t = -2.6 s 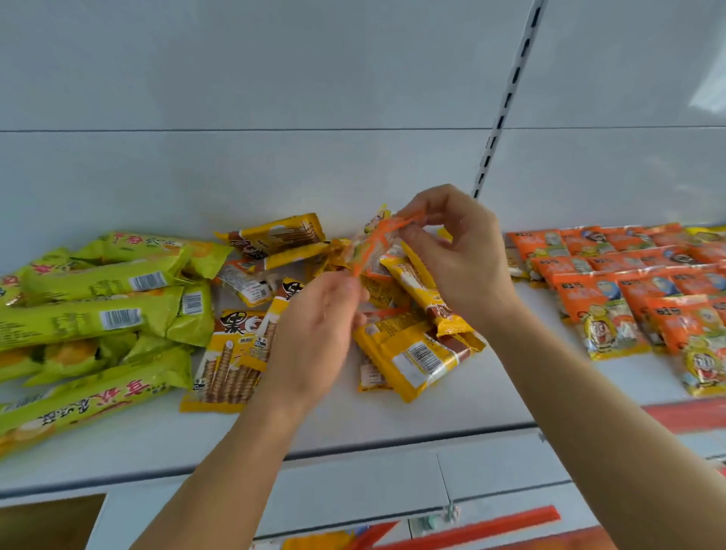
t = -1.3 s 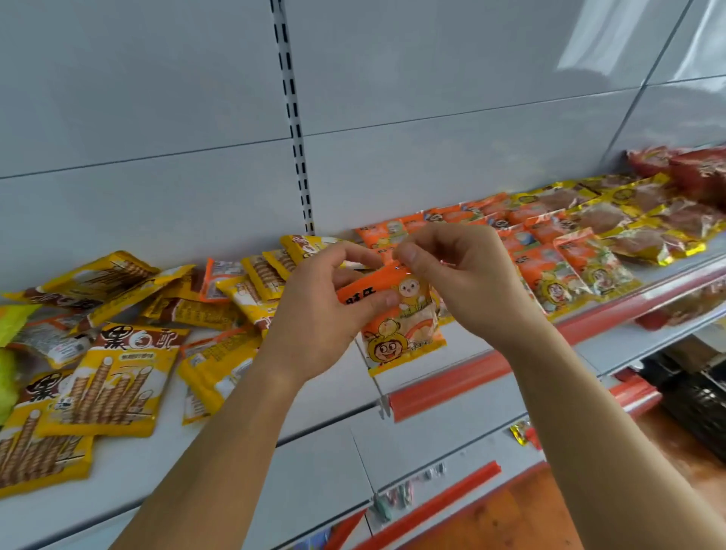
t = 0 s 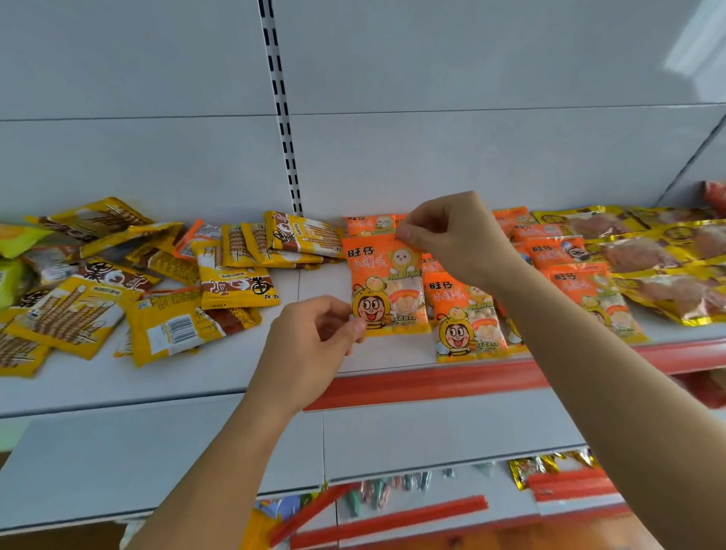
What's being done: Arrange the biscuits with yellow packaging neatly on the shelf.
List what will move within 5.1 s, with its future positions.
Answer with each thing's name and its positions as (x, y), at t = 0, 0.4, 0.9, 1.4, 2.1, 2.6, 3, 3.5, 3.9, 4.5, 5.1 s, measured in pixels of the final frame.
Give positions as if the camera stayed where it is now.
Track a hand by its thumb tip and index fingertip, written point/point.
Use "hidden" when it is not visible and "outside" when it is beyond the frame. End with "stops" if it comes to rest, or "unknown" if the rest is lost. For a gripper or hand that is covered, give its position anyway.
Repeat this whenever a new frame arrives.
orange snack packet: (387, 285) (393, 314) stops
orange snack packet: (198, 236) (198, 236) (198, 236) (186, 224) (82, 188) (250, 236) (253, 222) (294, 199) (304, 224) (319, 241) (318, 243)
yellow wafer-stick biscuit packet: (304, 235) (304, 235) (302, 234) (203, 228) stops
left hand: (358, 316)/(360, 318) (374, 343)/(361, 343) (248, 278)/(248, 270) (177, 227)/(172, 224) (39, 188)/(39, 182) (199, 259)/(205, 252) (244, 208)/(224, 180) (267, 184)/(255, 176) (278, 249)/(274, 240) (302, 251)/(297, 253) (197, 244)/(195, 243)
right hand: (400, 226)/(399, 231) (404, 269)/(406, 271) (312, 251)/(305, 217) (240, 261)/(233, 223) (189, 192)/(178, 210) (271, 199)/(281, 204) (296, 230)/(292, 195) (300, 187)/(300, 152) (317, 180)/(314, 177) (329, 212)/(327, 206) (252, 213)/(258, 203)

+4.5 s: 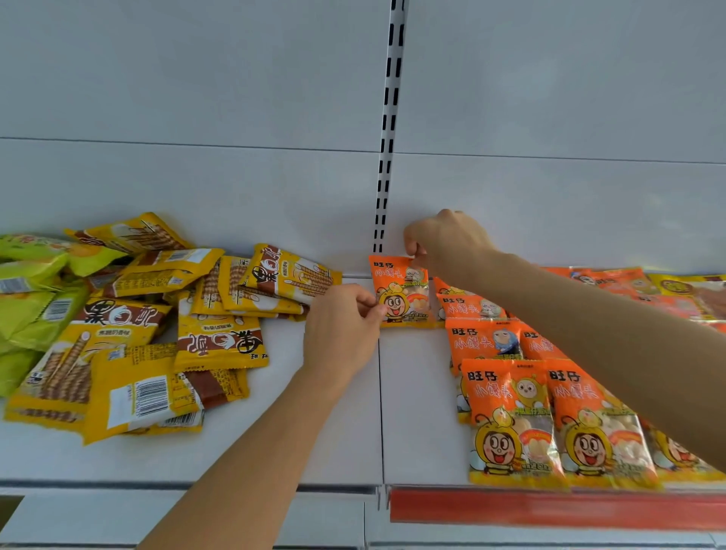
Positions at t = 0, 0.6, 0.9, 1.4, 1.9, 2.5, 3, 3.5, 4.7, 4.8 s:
orange snack packet: (181, 422) (181, 422) (181, 422) (181, 422) (163, 357) (140, 281) (199, 286) (284, 313) (409, 332) (411, 334)
left hand: (383, 302)/(378, 303) (278, 293)/(275, 292) (152, 318)/(154, 307) (146, 346)/(161, 342) (100, 372)/(122, 341) (148, 359)/(123, 302) (189, 276)/(211, 280) (239, 299)/(260, 295) (379, 354)/(370, 369) (385, 356)/(372, 369)
right hand: (414, 257)/(412, 250) (337, 258)/(344, 246) (176, 316)/(167, 302) (231, 317)/(211, 308) (135, 353)/(158, 355) (174, 239)/(171, 220) (275, 334)/(239, 329) (325, 336)/(329, 345) (419, 291)/(425, 291) (419, 292)/(424, 288)

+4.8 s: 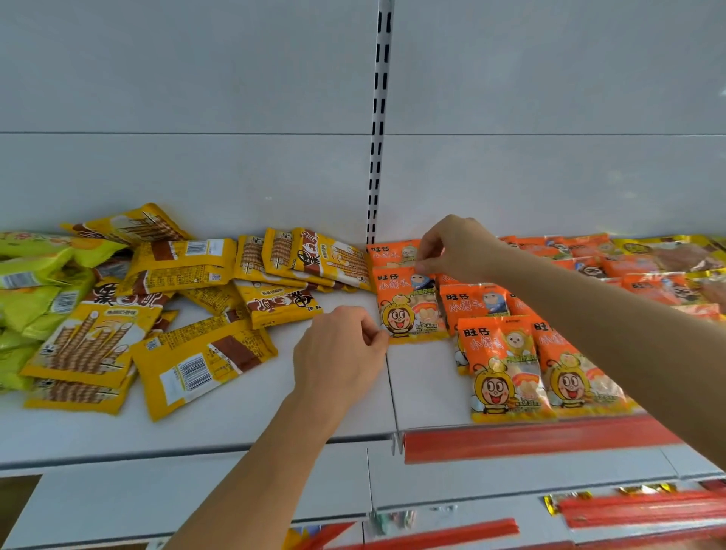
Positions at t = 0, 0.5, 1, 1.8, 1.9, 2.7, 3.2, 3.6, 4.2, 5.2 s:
orange snack packet: (408, 304) (390, 283) stops
orange snack packet: (113, 269) (107, 271) (101, 274) (81, 239) (98, 261) (357, 313) (411, 342) (423, 345) (363, 337) (363, 337)
yellow wafer-stick biscuit packet: (331, 259) (331, 259) (331, 259) (331, 259) (331, 259) (331, 259) (331, 259) (331, 259) (288, 266) (227, 262)
yellow biscuit packet with barcode: (184, 264) (183, 263) (197, 270) stops
left hand: (388, 324)/(377, 336) (137, 309)/(139, 296) (98, 346)/(110, 328) (91, 257)/(120, 255) (113, 252)/(136, 259) (328, 324)/(326, 327) (391, 364)/(380, 382) (401, 362)/(383, 363) (245, 376)/(234, 328) (192, 368)/(202, 322)
right hand: (414, 265)/(417, 262) (229, 268)/(216, 251) (103, 274)/(144, 269) (152, 246)/(151, 212) (172, 277)/(167, 229) (411, 281)/(409, 278) (425, 296)/(423, 291) (425, 291)/(422, 277) (299, 295)/(274, 253) (252, 263)/(248, 243)

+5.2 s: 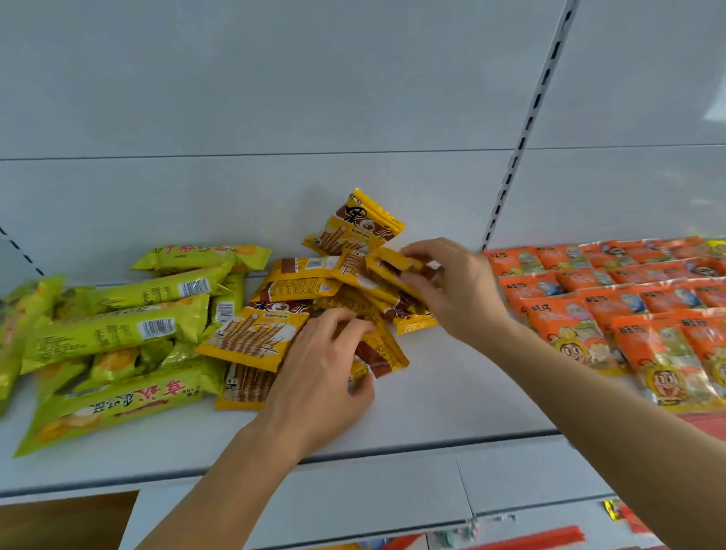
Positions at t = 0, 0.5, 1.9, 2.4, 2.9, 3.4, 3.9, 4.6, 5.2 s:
yellow wafer-stick biscuit packet: (399, 270) (457, 245) (555, 260) (508, 277) stops
yellow wafer-stick biscuit packet: (355, 227) (355, 227) (355, 227) (355, 227) (403, 243) (451, 213) (513, 287) (540, 312) (562, 315)
yellow wafer-stick biscuit packet: hidden hidden hidden (358, 265) (353, 262) (324, 259) (313, 282) (313, 282) (307, 265)
left hand: (375, 371)/(376, 327) (391, 264)/(412, 276) (443, 313)/(451, 296) (387, 317)/(429, 318) (397, 312)/(418, 317) (347, 294)/(347, 279) (440, 280)/(437, 278) (473, 326)/(465, 321) (362, 299)/(356, 283)
right hand: (415, 271)/(411, 252) (469, 255)/(467, 233) (525, 243)/(526, 220) (487, 261)/(486, 251) (427, 238)/(427, 214) (455, 187)/(457, 185) (487, 240)/(481, 237) (463, 273)/(455, 269) (381, 284)/(392, 263)

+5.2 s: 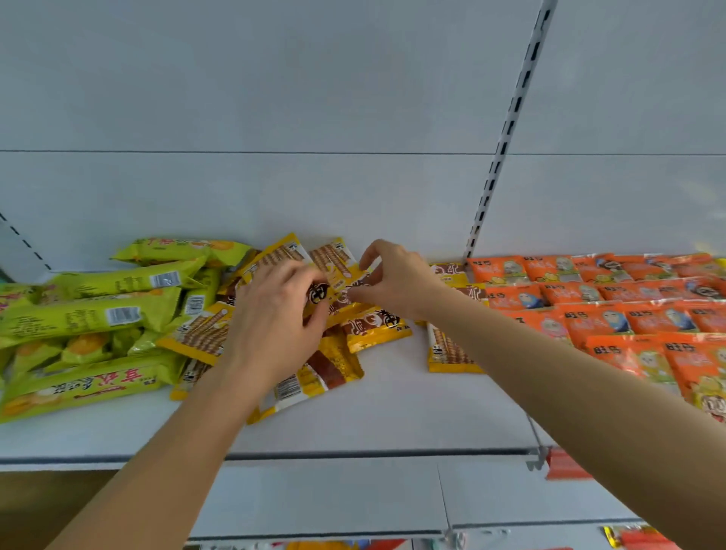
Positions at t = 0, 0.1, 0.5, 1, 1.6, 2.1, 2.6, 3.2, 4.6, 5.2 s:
yellow wafer-stick biscuit packet: (340, 276) (341, 265) (430, 269) (442, 301) (465, 354) (478, 372) (475, 378) stops
yellow wafer-stick biscuit packet: (377, 325) (377, 325) (377, 325) (377, 325) (377, 325) (377, 325) (347, 298) (330, 242) (397, 264) (379, 290)
yellow wafer-stick biscuit packet: (309, 376) (309, 376) (309, 376) (309, 376) (309, 376) (309, 376) (309, 376) (309, 376) (344, 390) (322, 405)
yellow wafer-stick biscuit packet: (281, 263) (277, 272) (277, 281) (277, 281) (277, 281) (277, 281) (274, 270) (256, 284) stops
left hand: (324, 300)/(321, 284) (317, 308)/(314, 292) (333, 241)/(342, 241) (382, 313)/(384, 304) (438, 374)/(428, 389) (447, 379)/(429, 397) (308, 304)/(313, 289) (295, 237)/(316, 257) (378, 337)/(369, 327) (350, 341)/(344, 322)
right hand: (348, 286)/(363, 265) (366, 269)/(372, 250) (437, 238)/(433, 202) (450, 262)/(448, 253) (461, 299)/(462, 300) (454, 298)/(459, 298) (354, 324)/(359, 294) (409, 223)/(387, 225) (405, 221)/(399, 216) (385, 252)/(384, 249)

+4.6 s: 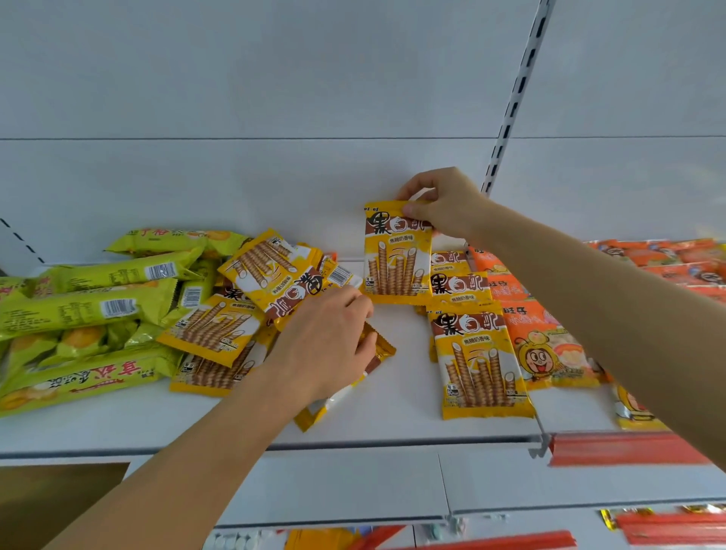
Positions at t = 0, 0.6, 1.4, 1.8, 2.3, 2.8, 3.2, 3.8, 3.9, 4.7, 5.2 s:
yellow wafer-stick biscuit packet: (398, 253) (380, 280) (363, 263) stops
yellow wafer-stick biscuit packet: (346, 380) (328, 397) (327, 393) (346, 321) (377, 319) (389, 315) (385, 328) stops
yellow wafer-stick biscuit packet: (276, 276) (276, 276) (276, 276) (276, 276) (276, 276) (276, 276) (276, 276) (245, 246) (262, 255) (337, 324) (388, 357)
left hand: (379, 326)/(371, 317) (351, 331)/(345, 312) (330, 317)/(338, 314) (338, 329)/(344, 305) (348, 321)/(352, 324) (370, 316)/(358, 331) (352, 304)/(343, 320) (208, 261)/(204, 244) (210, 246)/(201, 230) (306, 322)/(302, 315) (366, 374)/(354, 388)
right hand: (406, 209)/(399, 204) (385, 241)/(384, 238) (354, 334)/(342, 325) (392, 272)/(374, 275) (378, 261)/(377, 254) (377, 269)/(376, 263) (362, 261)/(354, 248) (296, 257)/(300, 230) (313, 248)/(312, 218) (380, 273)/(375, 264) (378, 293)/(375, 288)

